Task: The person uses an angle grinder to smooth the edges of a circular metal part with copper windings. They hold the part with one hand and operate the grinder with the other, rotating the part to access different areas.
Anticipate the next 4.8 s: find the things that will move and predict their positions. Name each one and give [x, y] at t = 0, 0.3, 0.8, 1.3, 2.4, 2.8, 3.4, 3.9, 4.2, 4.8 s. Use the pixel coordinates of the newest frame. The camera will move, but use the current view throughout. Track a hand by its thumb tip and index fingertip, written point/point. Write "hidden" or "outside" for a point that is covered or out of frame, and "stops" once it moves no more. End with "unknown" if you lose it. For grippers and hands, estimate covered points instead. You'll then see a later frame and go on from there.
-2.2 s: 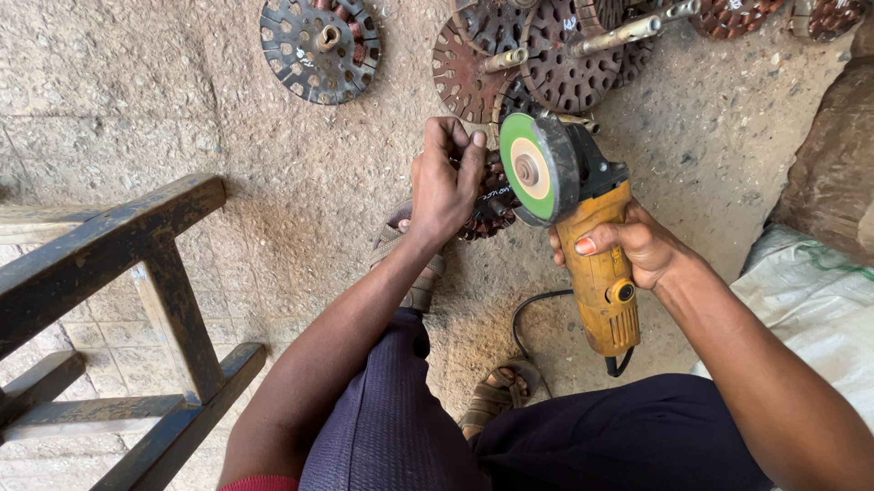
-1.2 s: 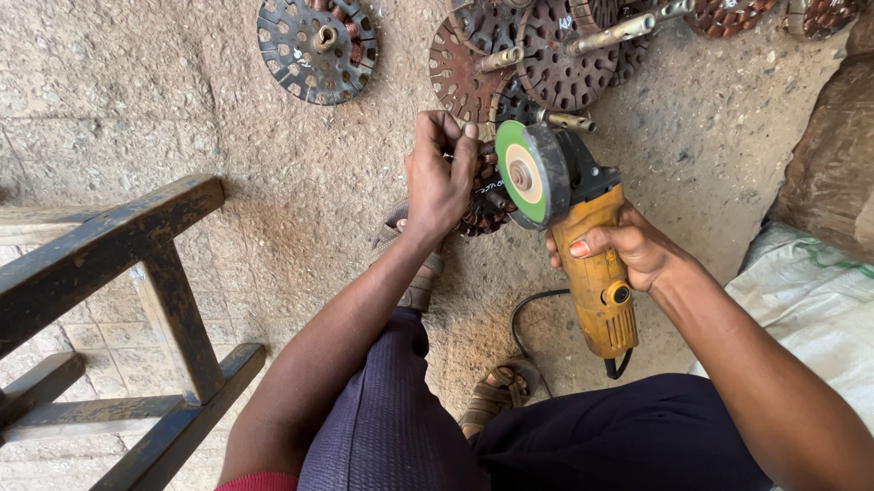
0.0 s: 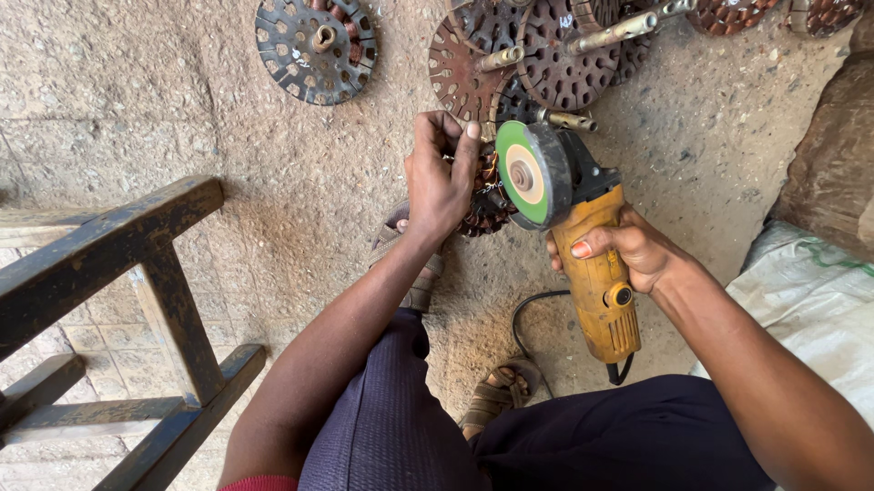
yellow angle grinder with green disc: [582, 235] [595, 233] [610, 233] [612, 232] [590, 231] [593, 233] [584, 234] stops
round metal stator with copper windings: [477, 192] [479, 191] [484, 188] [450, 154] [480, 190] stops
left hand: [473, 128]/[456, 129] [476, 127]/[460, 129] [471, 150]/[466, 129] [410, 113]/[416, 91] [481, 159]/[474, 142] [478, 156]/[477, 149] [460, 142]/[463, 143] stops
right hand: [582, 250]/[554, 225] [598, 248]/[564, 218] [614, 251]/[576, 219] [617, 250]/[576, 215] [592, 248]/[559, 219] [594, 249]/[562, 219] [584, 249]/[554, 221] stops

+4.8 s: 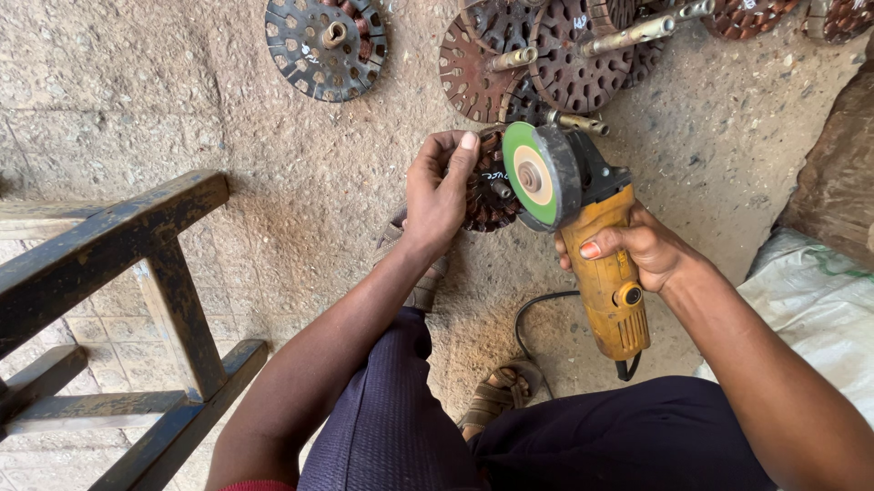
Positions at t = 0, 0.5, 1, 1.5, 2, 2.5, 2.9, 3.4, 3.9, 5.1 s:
left hand: [472, 143]/[474, 142] [479, 149]/[480, 150] [465, 141]/[469, 144] [472, 143]/[474, 145] [478, 147]/[478, 146] [490, 160]/[486, 153] [492, 159]/[488, 153] [491, 153]/[487, 151] stops

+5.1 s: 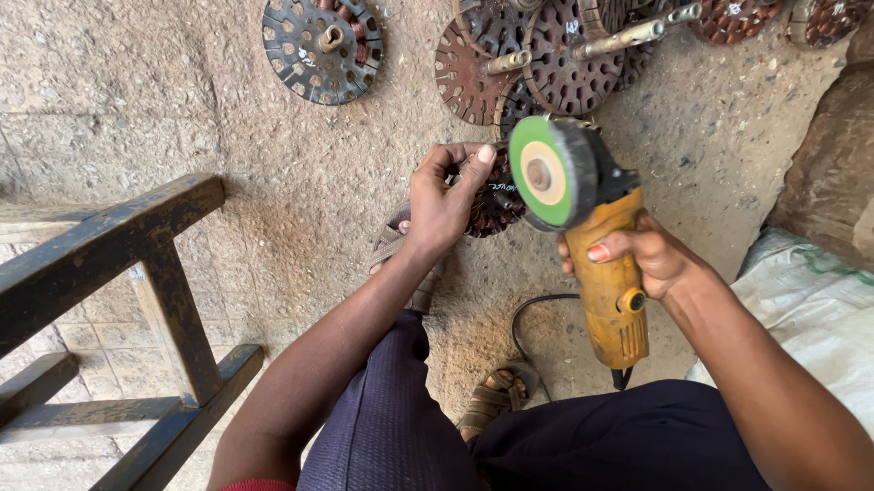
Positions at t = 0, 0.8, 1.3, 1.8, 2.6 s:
yellow angle grinder with green disc: [599, 237] [655, 220] [821, 253] [846, 259] [827, 266]
round metal stator with copper windings: [489, 192] [428, 150] [436, 154] [458, 151] [458, 151]
left hand: [489, 155]/[484, 155] [427, 133]/[409, 128] [423, 168]/[404, 131] [676, 351]/[717, 339] [384, 141]/[349, 111]
right hand: [599, 252]/[566, 224] [664, 241]/[617, 197] [862, 268]/[790, 232] outside/[824, 242] outside/[803, 234]

